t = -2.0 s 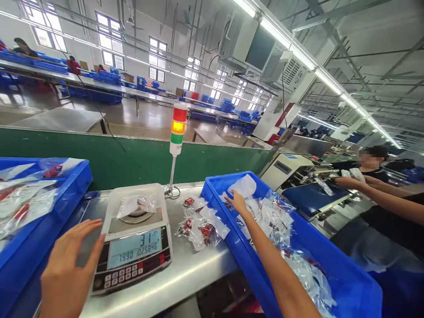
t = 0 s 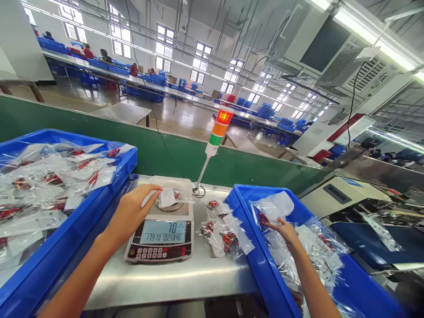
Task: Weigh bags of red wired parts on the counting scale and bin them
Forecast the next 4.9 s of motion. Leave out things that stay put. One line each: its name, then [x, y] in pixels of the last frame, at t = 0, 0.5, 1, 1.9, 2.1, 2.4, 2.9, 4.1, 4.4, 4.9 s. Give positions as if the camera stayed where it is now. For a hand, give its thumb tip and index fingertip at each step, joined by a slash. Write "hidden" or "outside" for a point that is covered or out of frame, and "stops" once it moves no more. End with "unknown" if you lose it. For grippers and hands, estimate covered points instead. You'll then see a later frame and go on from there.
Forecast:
clear bag of red wired parts: [170, 197] [173, 197] [138, 172] [216, 232] [207, 221] [212, 240] [213, 245] [230, 234] [229, 236] [233, 235]
clear bag of red wired parts: [266, 215] [268, 205] [181, 174] [170, 195] stops
left hand: [161, 191]/[162, 192] [178, 201]/[179, 197] [118, 165]/[121, 167] [215, 238]/[205, 246] [203, 223]/[191, 237] [218, 230]/[200, 235] [226, 234]/[215, 238] [230, 243]/[225, 239] [230, 251]/[225, 235] [230, 253]/[222, 234]
right hand: [265, 221]/[272, 221] [276, 207]/[275, 210] [191, 181]/[187, 184] [225, 259]/[223, 255] [246, 270]/[237, 268] [244, 271]/[234, 270] [243, 265]/[221, 258] [247, 246]/[237, 236] [244, 247]/[236, 244] [247, 244]/[239, 237]

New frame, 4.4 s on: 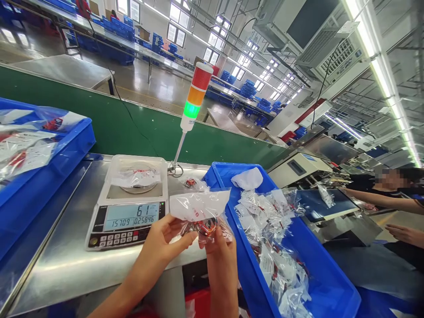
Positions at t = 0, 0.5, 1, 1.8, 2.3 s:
left hand: [199, 231]/[196, 215] [199, 234]/[193, 214] [202, 236]/[197, 216] [195, 224]/[191, 217] [196, 222]/[190, 215]
right hand: [214, 224]/[207, 222] [217, 221]/[210, 214] [219, 225]/[213, 219] [211, 231]/[206, 224] [203, 222]/[199, 221]

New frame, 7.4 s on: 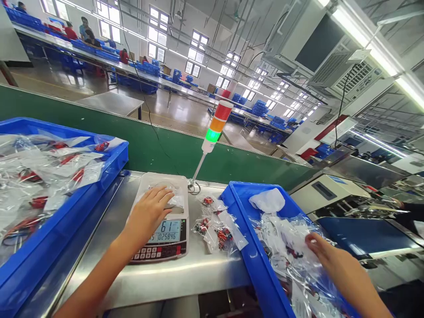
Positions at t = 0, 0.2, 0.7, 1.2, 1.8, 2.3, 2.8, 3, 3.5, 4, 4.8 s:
clear bag of red wired parts: [169, 196] [160, 188] hidden hidden hidden hidden hidden hidden hidden hidden hidden
clear bag of red wired parts: [297, 238] [250, 199] [164, 199] [169, 195] [168, 193] hidden hidden hidden hidden hidden hidden
clear bag of red wired parts: hidden hidden hidden hidden [297, 265] [196, 186] [162, 192] [162, 192] [165, 193] [157, 177] hidden
clear bag of red wired parts: hidden hidden hidden hidden hidden hidden hidden hidden [289, 270] [263, 216] [168, 189]
left hand: [171, 203]/[175, 198] [161, 184]/[163, 186] outside [153, 199]/[157, 198] [168, 205]/[172, 201] unknown
right hand: [303, 242]/[301, 243] [263, 197]/[257, 197] [188, 206]/[183, 196] [281, 279]/[276, 265] [303, 254]/[299, 257] [208, 189]/[201, 188] [233, 205]/[230, 201] [276, 261]/[281, 252] [288, 267]/[284, 271] [285, 224]/[282, 227] [246, 217]/[244, 214]

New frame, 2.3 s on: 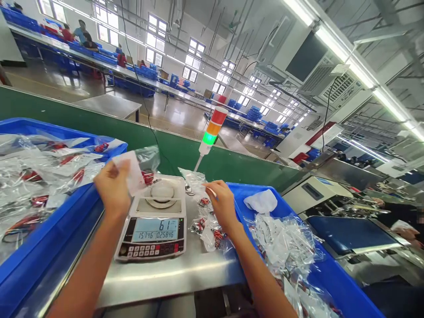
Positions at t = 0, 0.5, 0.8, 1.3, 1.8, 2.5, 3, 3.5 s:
clear bag of red wired parts: [195, 184] [162, 191] [162, 191] [165, 192] [158, 176] hidden hidden hidden
clear bag of red wired parts: hidden hidden hidden [282, 267] [256, 213] [168, 189] stops
right hand: [206, 188]/[199, 188] [229, 204]/[226, 201] [270, 259]/[274, 251] [281, 264]/[278, 268] [276, 220]/[274, 224] [241, 216]/[240, 214] unknown

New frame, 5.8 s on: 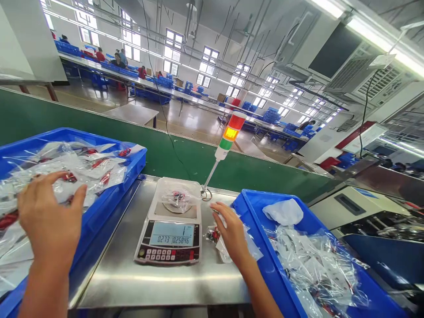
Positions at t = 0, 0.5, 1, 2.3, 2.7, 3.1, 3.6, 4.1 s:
clear bag of red wired parts: hidden hidden hidden [182, 195] [182, 195] [182, 195] [160, 174] [203, 234]
clear bag of red wired parts: hidden hidden hidden hidden [331, 286] [221, 190] [191, 186] [179, 198]
left hand: [87, 181]/[78, 168] [182, 213]/[184, 198] [185, 199]/[188, 194] [187, 203]/[188, 197] [187, 200]/[190, 194] [169, 182]/[169, 180] [135, 168]/[135, 173] [186, 209]/[184, 216]

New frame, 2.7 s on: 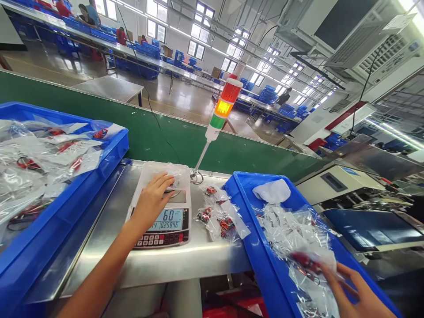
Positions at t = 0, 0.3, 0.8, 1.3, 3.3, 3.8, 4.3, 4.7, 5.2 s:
clear bag of red wired parts: [171, 181] [171, 181] [137, 159] [189, 221] hidden hidden hidden hidden hidden
clear bag of red wired parts: [311, 261] [208, 175] [175, 171] [158, 186] [158, 186] [150, 157] hidden hidden hidden
clear bag of red wired parts: hidden hidden hidden hidden hidden [259, 218] [167, 184] [161, 184] [161, 184]
left hand: [172, 187]/[175, 180] [148, 168]/[149, 166] [97, 152]/[99, 158] [166, 198]/[166, 206] [161, 194]/[165, 184] [132, 162]/[139, 161] [5, 176]/[24, 171] [129, 193]/[138, 188] [141, 195]/[148, 193]
right hand: [310, 258]/[317, 258] [215, 177]/[216, 174] [187, 174]/[186, 168] [206, 209]/[199, 217] unknown

